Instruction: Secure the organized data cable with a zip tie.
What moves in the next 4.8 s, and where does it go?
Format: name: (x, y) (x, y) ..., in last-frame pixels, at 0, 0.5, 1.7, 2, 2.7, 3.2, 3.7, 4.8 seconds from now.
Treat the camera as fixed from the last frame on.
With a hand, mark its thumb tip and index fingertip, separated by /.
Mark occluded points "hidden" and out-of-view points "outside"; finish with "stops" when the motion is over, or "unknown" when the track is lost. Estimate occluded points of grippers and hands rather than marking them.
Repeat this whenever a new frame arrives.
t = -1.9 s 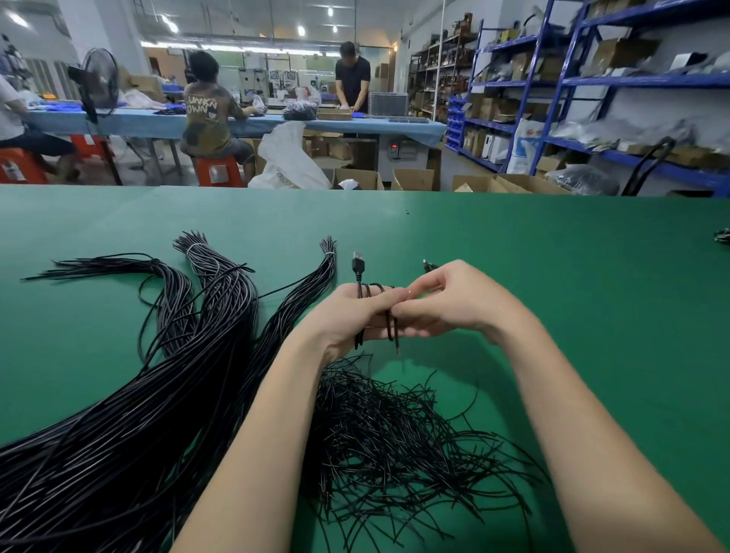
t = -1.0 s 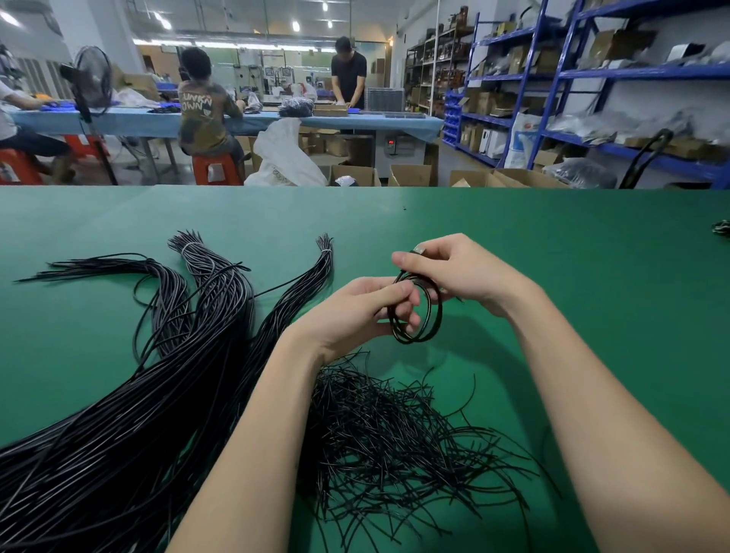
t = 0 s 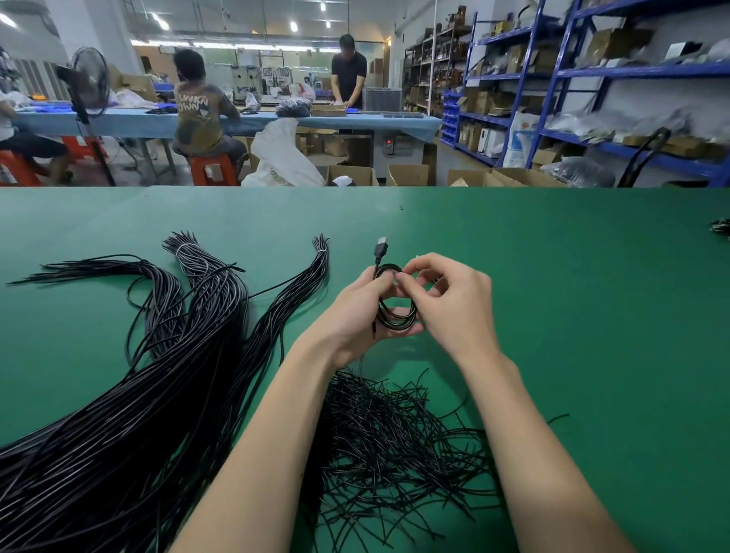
black USB data cable: (395, 298) (377, 290) (375, 286) (370, 284) (376, 279) (398, 286) (404, 307) (413, 308)
left hand: (394, 273)/(411, 276) (380, 275)/(394, 274) (373, 259)/(386, 266) (371, 259)/(379, 263) (373, 255)/(387, 262) (405, 273)/(430, 283) (413, 290)/(427, 309) (414, 296)/(425, 313)
right hand: (398, 273)/(405, 275) (379, 296)/(391, 303) (377, 320)/(395, 333) (377, 336)/(391, 348) (386, 331)/(405, 337) (383, 271)/(391, 285) (403, 282)/(411, 284) (411, 287)/(408, 291)

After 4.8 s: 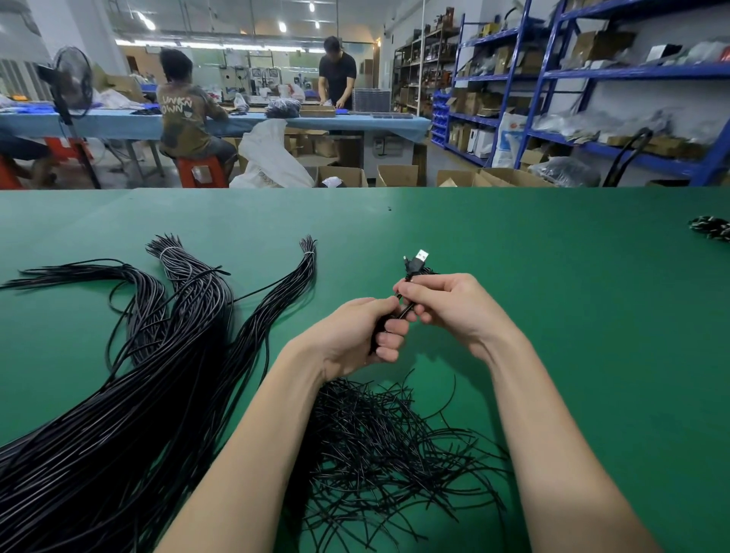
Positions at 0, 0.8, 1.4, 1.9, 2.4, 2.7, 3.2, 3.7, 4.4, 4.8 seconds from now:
black USB data cable: (398, 309) (376, 299) (360, 286) (378, 279) (390, 273) (388, 274) (381, 271) (389, 276) (413, 324) (401, 295)
black twist tie: hidden hidden (388, 352) (375, 259) (383, 266) (378, 269) (383, 283) (388, 281) (404, 308) (392, 282)
left hand: (400, 297)/(410, 314) (383, 292)/(393, 294) (366, 276)/(376, 279) (379, 273)/(393, 276) (382, 275)/(392, 296) (376, 277)/(387, 302) (376, 269)/(393, 268) (382, 271)/(386, 277) (399, 319)/(403, 318) (392, 296)/(394, 293)
right hand: (397, 289)/(393, 293) (377, 333)/(397, 343) (396, 325)/(398, 324) (396, 277)/(386, 269) (392, 282)/(390, 284) (389, 292)/(385, 291) (388, 294)/(390, 284) (395, 293)/(405, 280) (406, 311)/(409, 301) (400, 281)/(410, 271)

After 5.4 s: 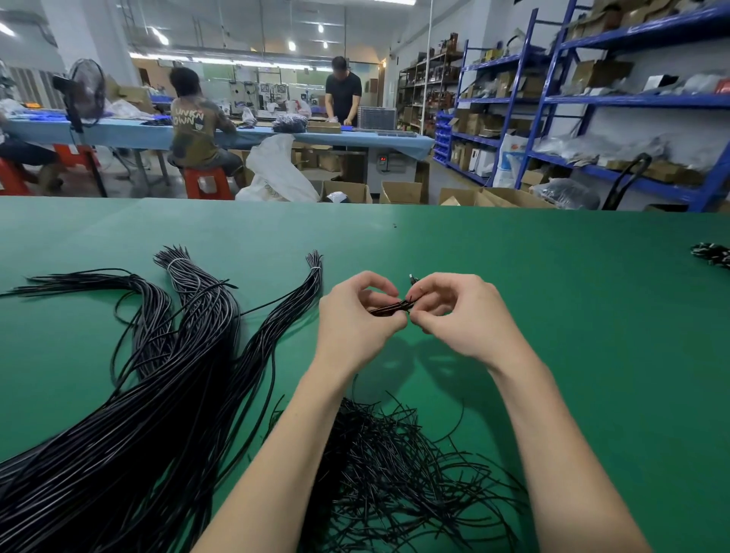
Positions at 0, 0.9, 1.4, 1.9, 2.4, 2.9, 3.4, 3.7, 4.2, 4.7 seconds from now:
black USB data cable: (396, 308) (396, 315) (395, 310) (389, 296) (381, 292) (388, 306) (392, 311) (398, 313) (392, 320) (398, 311)
black twist tie: (408, 306) (402, 301) (399, 304) (398, 295) (386, 282) (396, 300) (397, 305) (406, 313) (401, 316) (405, 310)
left hand: (402, 315)/(399, 297) (400, 302)/(392, 298) (399, 312)/(404, 305) (393, 301)/(392, 290) (382, 289)/(387, 288) (392, 305)/(393, 304) (397, 309)/(401, 308) (400, 315)/(400, 310) (396, 321)/(402, 323) (403, 315)/(405, 309)
right hand: (416, 312)/(409, 304) (408, 302)/(405, 302) (401, 303)/(402, 303) (403, 297)/(398, 300) (402, 342)/(399, 329) (400, 301)/(400, 282) (404, 301)/(404, 303) (405, 312)/(403, 321) (405, 326)/(404, 313) (403, 310)/(404, 314)

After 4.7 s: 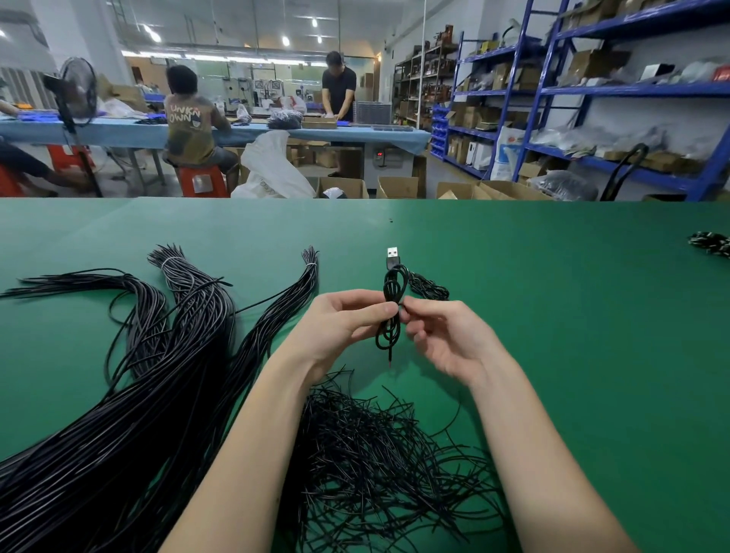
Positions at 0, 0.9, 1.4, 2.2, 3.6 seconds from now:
black USB data cable: (392, 306) (369, 314) (362, 309) (366, 306) (384, 299)
black twist tie: (400, 304) (378, 310) (371, 304) (373, 300) (389, 296)
left hand: (397, 310)/(400, 303) (374, 309)/(381, 313) (365, 310)/(369, 313) (370, 304)/(375, 308) (386, 299)/(384, 295)
right hand: (398, 305)/(399, 309) (379, 314)/(376, 320) (372, 306)/(373, 305) (379, 297)/(382, 297) (392, 294)/(392, 295)

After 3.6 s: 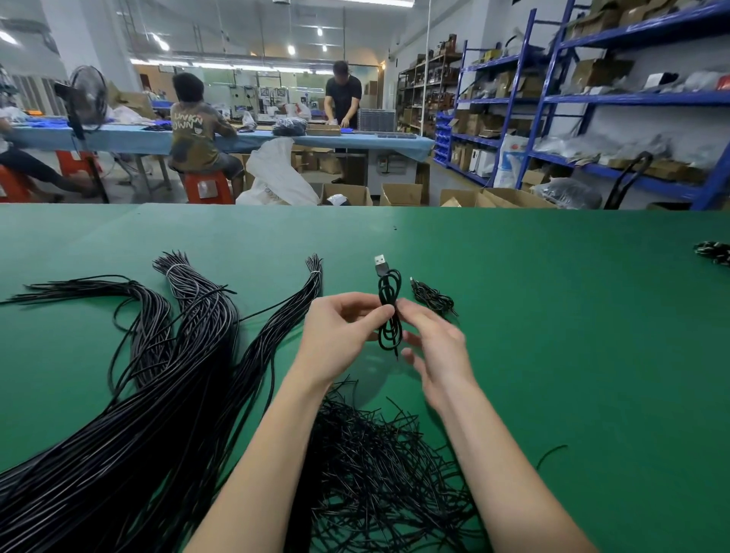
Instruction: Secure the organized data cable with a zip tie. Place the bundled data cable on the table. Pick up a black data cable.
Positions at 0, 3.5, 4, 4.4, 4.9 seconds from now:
black USB data cable: (389, 309) (428, 311) stops
black USB data cable: hidden (316, 343) (340, 331) (362, 331) (386, 318)
left hand: (392, 310)/(390, 305) (296, 365)/(298, 347) (303, 360)/(300, 355) (368, 301)/(374, 333) (372, 307)/(383, 317)
right hand: (397, 304)/(397, 305) (305, 342)/(316, 348) (327, 306)/(325, 302) (376, 285)/(387, 278) (397, 314)/(406, 312)

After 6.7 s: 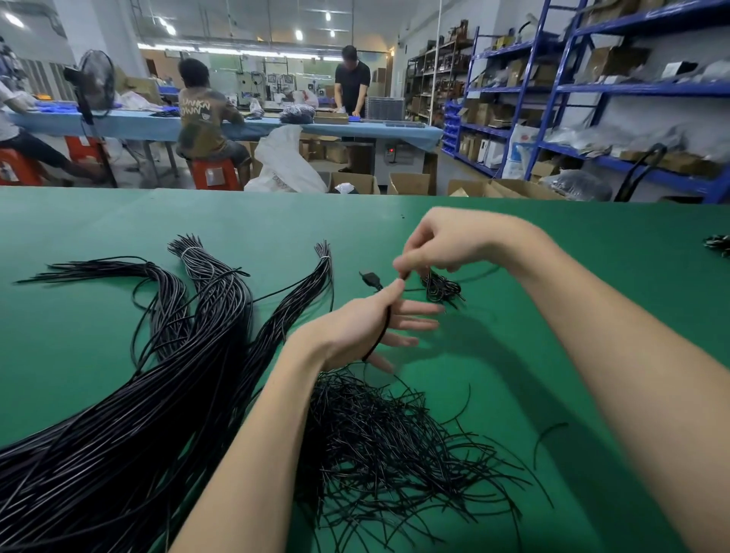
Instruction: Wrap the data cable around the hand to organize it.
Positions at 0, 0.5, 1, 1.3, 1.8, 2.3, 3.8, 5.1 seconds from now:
black USB data cable: (386, 319) (359, 287) (372, 320) (360, 311) (350, 293) (380, 335) (384, 333) (401, 313)
left hand: (399, 277)/(442, 310) (330, 235)/(379, 232) (382, 270)/(425, 315) (363, 265)/(398, 295) (328, 247)/(384, 261) (389, 285)/(426, 327) (427, 311)/(435, 305) (404, 287)/(423, 299)
right hand: (391, 264)/(406, 279) (388, 335)/(389, 357) (391, 291)/(411, 312) (391, 274)/(382, 283) (369, 328)/(387, 358) (411, 299)/(405, 306) (370, 290)/(370, 280) (408, 290)/(400, 280)

